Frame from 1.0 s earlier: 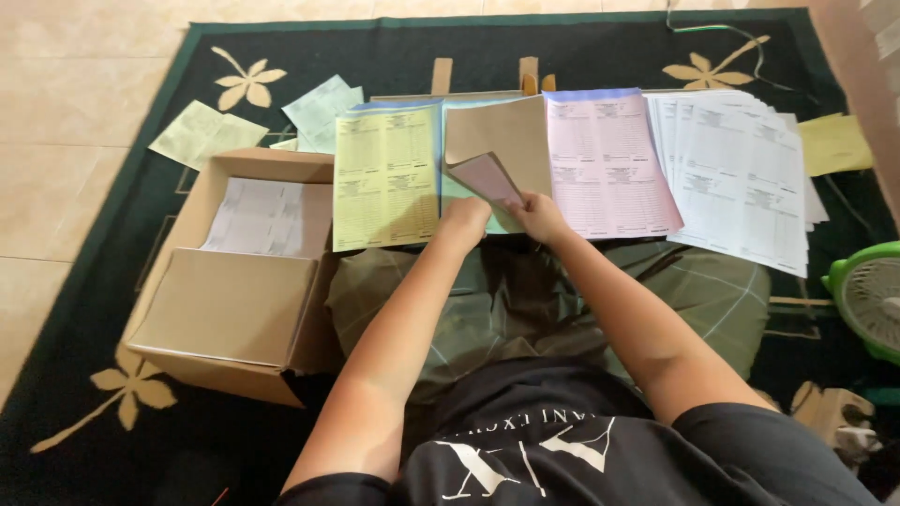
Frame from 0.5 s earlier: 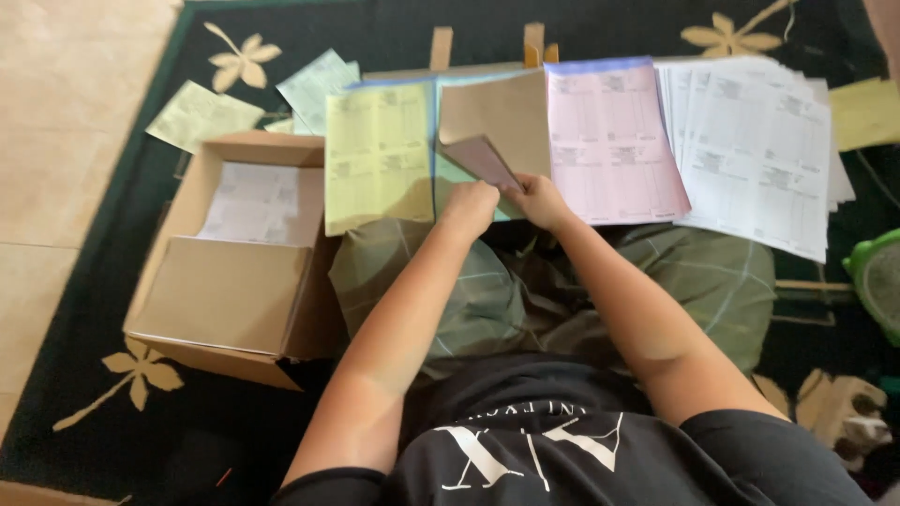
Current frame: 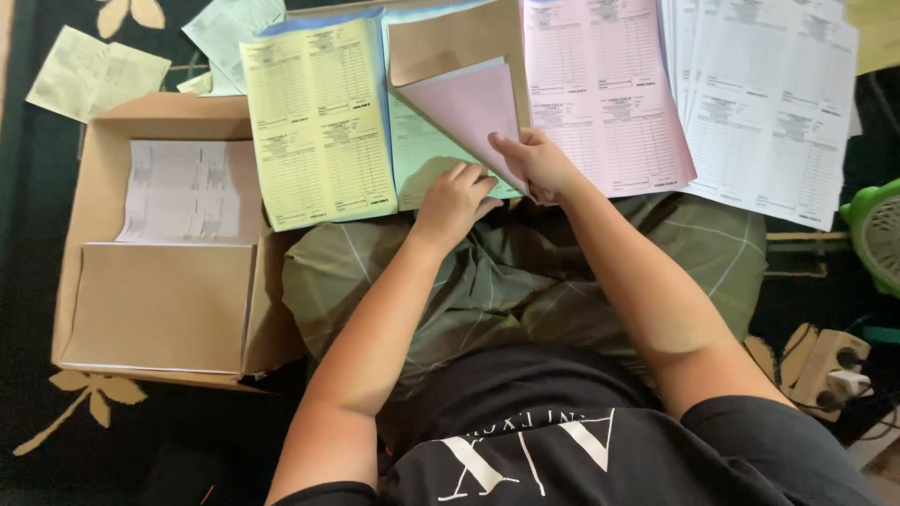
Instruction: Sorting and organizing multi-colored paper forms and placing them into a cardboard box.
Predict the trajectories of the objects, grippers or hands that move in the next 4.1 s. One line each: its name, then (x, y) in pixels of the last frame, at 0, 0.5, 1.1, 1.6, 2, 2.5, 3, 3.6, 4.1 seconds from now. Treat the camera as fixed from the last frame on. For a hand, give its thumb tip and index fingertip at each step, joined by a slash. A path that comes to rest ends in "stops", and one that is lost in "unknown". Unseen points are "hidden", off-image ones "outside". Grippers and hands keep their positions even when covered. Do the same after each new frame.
left hand: (495, 202)/(490, 185) (467, 189)/(473, 189) (397, 158)/(385, 139) (409, 168)/(394, 149) (417, 166)/(404, 150) (451, 175)/(423, 147) (448, 170)/(426, 149) (449, 168)/(424, 147) (437, 166)/(425, 148)
right hand: (495, 143)/(500, 160) (490, 159)/(494, 164) (485, 153)/(492, 160) (486, 153)/(489, 159) (488, 156)/(491, 159) (489, 154)/(490, 137) (491, 171)/(477, 164) stops

